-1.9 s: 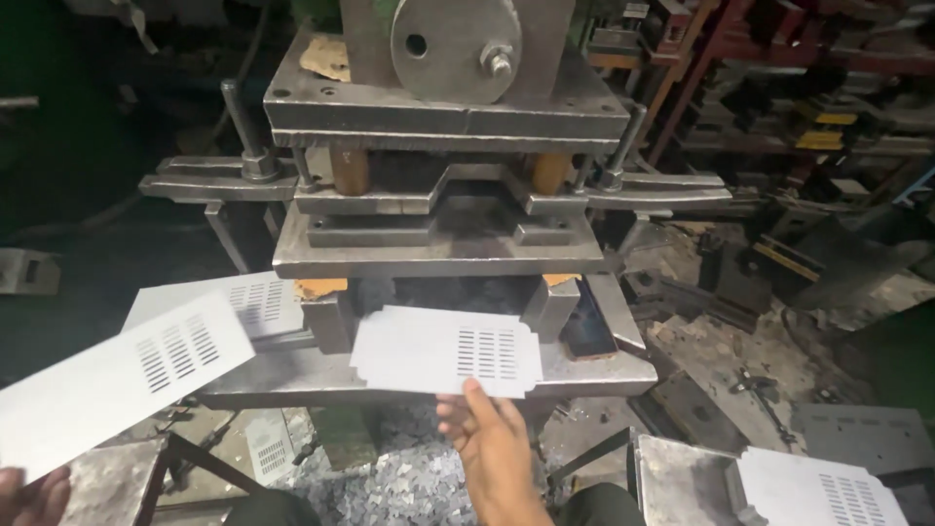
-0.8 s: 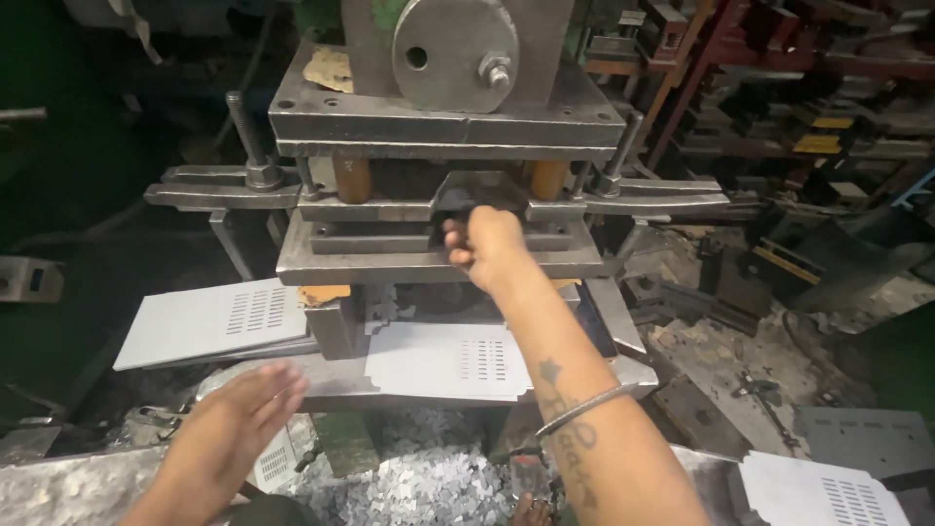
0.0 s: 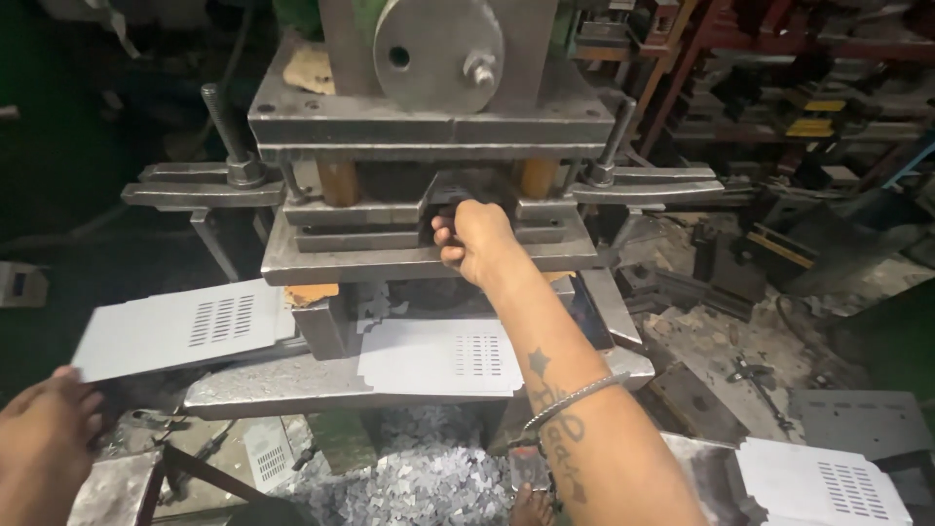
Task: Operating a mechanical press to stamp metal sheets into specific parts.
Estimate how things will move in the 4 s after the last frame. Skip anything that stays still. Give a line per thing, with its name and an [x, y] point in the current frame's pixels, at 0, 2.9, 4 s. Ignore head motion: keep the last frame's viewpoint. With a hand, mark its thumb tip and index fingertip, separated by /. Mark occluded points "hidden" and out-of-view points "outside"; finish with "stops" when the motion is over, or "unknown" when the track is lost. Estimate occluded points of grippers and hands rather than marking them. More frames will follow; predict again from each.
slotted metal sheet: [183, 327] [442, 352] [438, 355]
left hand: [64, 373]/[67, 375] outside/[10, 480] [201, 394]/[221, 402]
right hand: [460, 214]/[444, 209] [465, 374]/[450, 407] [464, 210]/[451, 204]

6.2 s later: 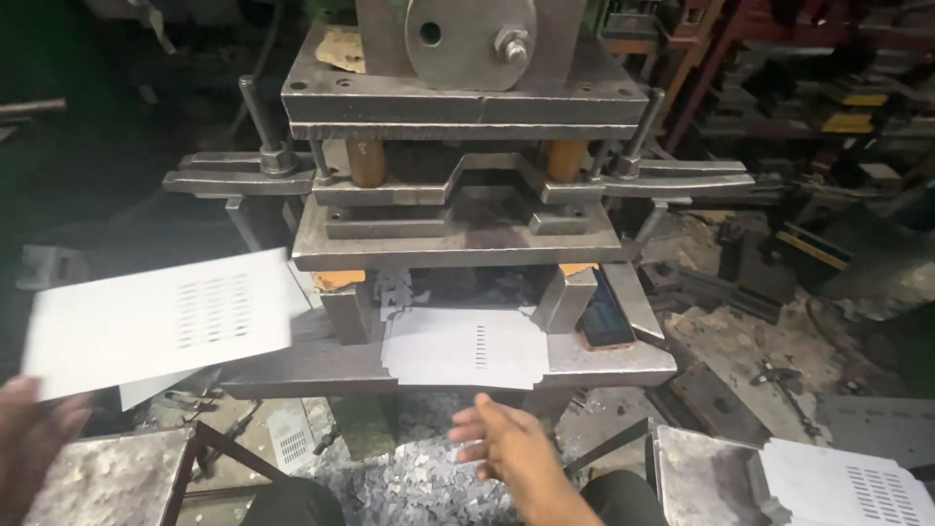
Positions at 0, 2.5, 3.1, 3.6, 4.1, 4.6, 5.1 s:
slotted metal sheet: hidden [168, 341] [457, 217] hidden hidden hidden [455, 346]
slotted metal sheet: hidden hidden [207, 336] [207, 336] [204, 338] [176, 357] [125, 381]
right hand: [484, 396]/[462, 421] [482, 375]/[470, 388] [465, 211]/[452, 222] [483, 205]/[469, 199] [476, 210]/[463, 209] [480, 198]/[465, 192] [487, 377]/[475, 370]

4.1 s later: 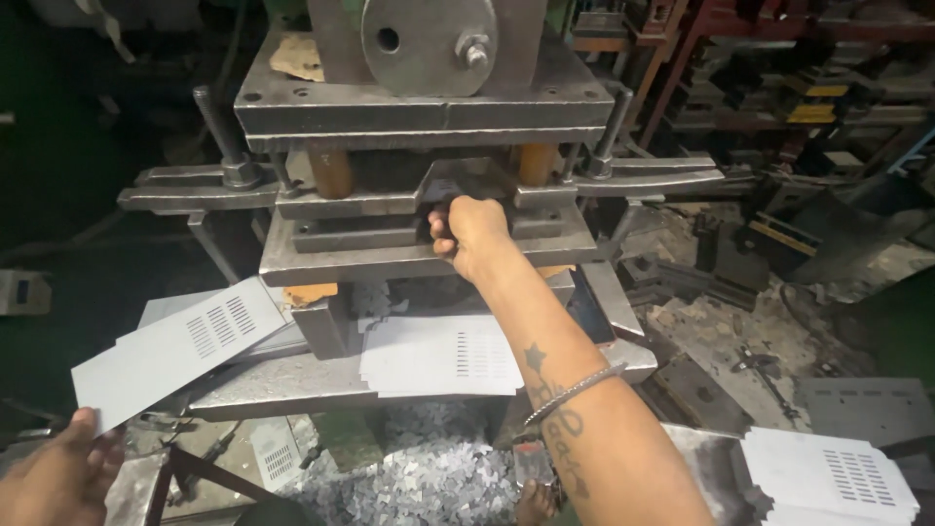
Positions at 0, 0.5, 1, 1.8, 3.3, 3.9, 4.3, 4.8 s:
slotted metal sheet: [178, 351] [150, 372] [95, 400] [455, 215] hidden [440, 344] [436, 356] [436, 356]
slotted metal sheet: hidden [209, 322] [209, 322] [209, 322] [141, 372] [115, 387] [381, 284] [454, 227]
left hand: [9, 405]/[28, 424] [72, 441]/[68, 447] [23, 457]/[33, 446] [330, 245]/[353, 247] [55, 428]/[79, 420] [39, 444]/[62, 448] [257, 321]/[283, 323] [332, 288]/[361, 283]
right hand: [451, 208]/[438, 207] [454, 196]/[439, 190] [468, 376]/[457, 369] [444, 224]/[430, 224] [453, 200]/[442, 189] [474, 373]/[463, 372] [457, 365]/[439, 379] [429, 257]/[421, 241]

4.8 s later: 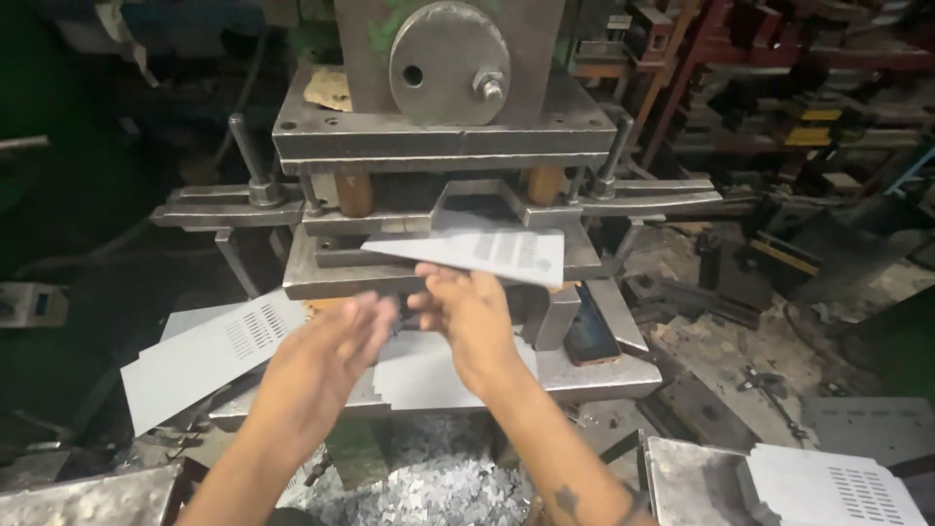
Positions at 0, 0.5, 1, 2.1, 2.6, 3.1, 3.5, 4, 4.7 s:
slotted metal sheet: [467, 253] [462, 228] hidden hidden hidden [459, 313] [468, 385] stops
slotted metal sheet: [212, 355] [212, 355] [212, 355] [234, 378] [209, 394] [167, 435] [236, 395] [462, 275] hidden
left hand: [347, 308]/[375, 304] [243, 428]/[264, 432] [190, 497]/[220, 483] [137, 445]/[151, 450] [119, 468]/[125, 474] [115, 487]/[124, 495] [142, 476]/[151, 472] [376, 308]/[394, 308] [176, 517]/[206, 504]
right hand: [440, 279]/[432, 264] [463, 241]/[447, 245] [460, 238]/[448, 239] [466, 265]/[457, 269] [466, 269]/[455, 264] [476, 346]/[449, 341] [480, 421]/[464, 443] [460, 313]/[449, 322] [474, 267]/[462, 263]

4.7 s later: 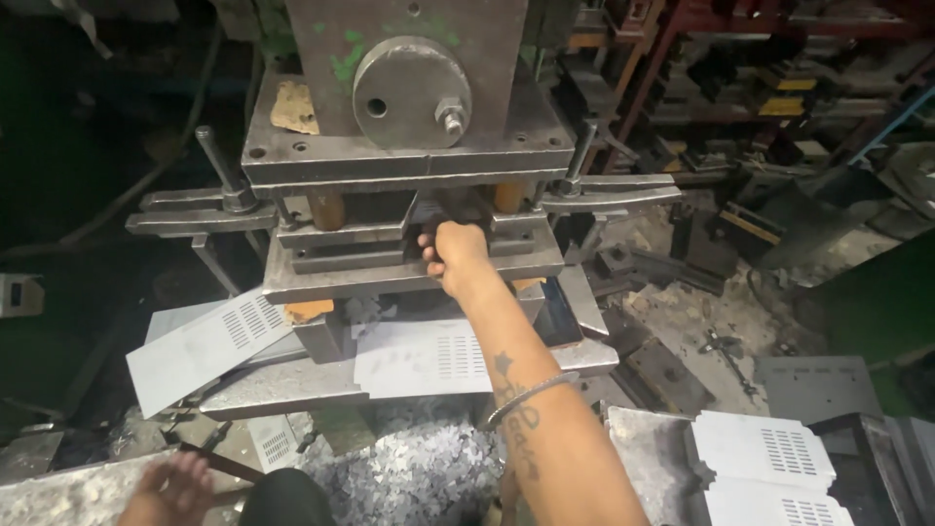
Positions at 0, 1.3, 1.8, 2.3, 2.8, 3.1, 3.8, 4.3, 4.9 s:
slotted metal sheet: hidden [424, 323] [425, 359] [425, 359] [425, 359] [425, 359] [425, 359] hidden hidden
slotted metal sheet: [209, 348] [191, 359] [217, 361] [443, 226] hidden hidden hidden [443, 350] [421, 364]
slotted metal sheet: hidden hidden hidden [200, 356] [200, 356] [200, 356] [208, 364] [139, 390] [430, 261]
left hand: [157, 492]/[188, 477] [100, 432]/[118, 438] [101, 428]/[120, 431] [332, 291]/[356, 292] [188, 461]/[211, 455] [64, 449]/[122, 447] [144, 432]/[150, 427] [45, 482]/[66, 468] [332, 289]/[350, 285]
right hand: [441, 235]/[429, 231] [455, 351]/[446, 350] [442, 392]/[434, 415] [432, 237]/[418, 246] [441, 235]/[429, 233] [434, 231]/[420, 230] [440, 231]/[427, 222] [470, 378]/[460, 382] [434, 289]/[416, 293]

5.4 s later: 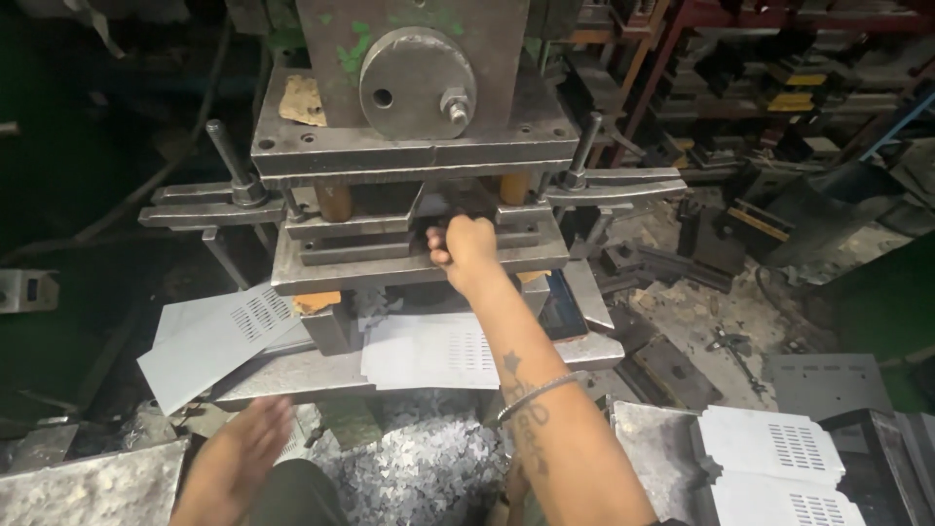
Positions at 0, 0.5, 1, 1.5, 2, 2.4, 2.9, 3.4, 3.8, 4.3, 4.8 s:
slotted metal sheet: hidden hidden hidden [428, 285] [432, 346] [432, 346] [432, 346] [432, 346] [432, 346] [432, 346] hidden
slotted metal sheet: [218, 343] [218, 343] [206, 365] [172, 399] [292, 328] [436, 235] hidden hidden hidden [428, 250] [437, 346]
slotted metal sheet: [187, 316] [187, 316] [187, 316] [187, 316] [187, 316] [187, 316] [187, 316] [187, 316] [237, 313] [184, 363] hidden
left hand: [257, 402]/[275, 403] [123, 410]/[169, 414] [131, 435]/[140, 439] [100, 473]/[104, 470] [190, 397]/[213, 389] [346, 278]/[363, 276] [153, 381]/[154, 376] [158, 349]/[161, 359] [153, 366]/[158, 378] [93, 479]/[104, 475] [177, 374]/[199, 376]
right hand: [450, 217]/[438, 222] [445, 225]/[438, 219] [444, 226]/[430, 217] [459, 324]/[447, 325] [448, 380]/[437, 393] [433, 247]/[416, 254] [454, 221]/[446, 221] [450, 211]/[439, 221] [448, 224]/[438, 219] [456, 270]/[443, 280] [449, 383]/[438, 397]

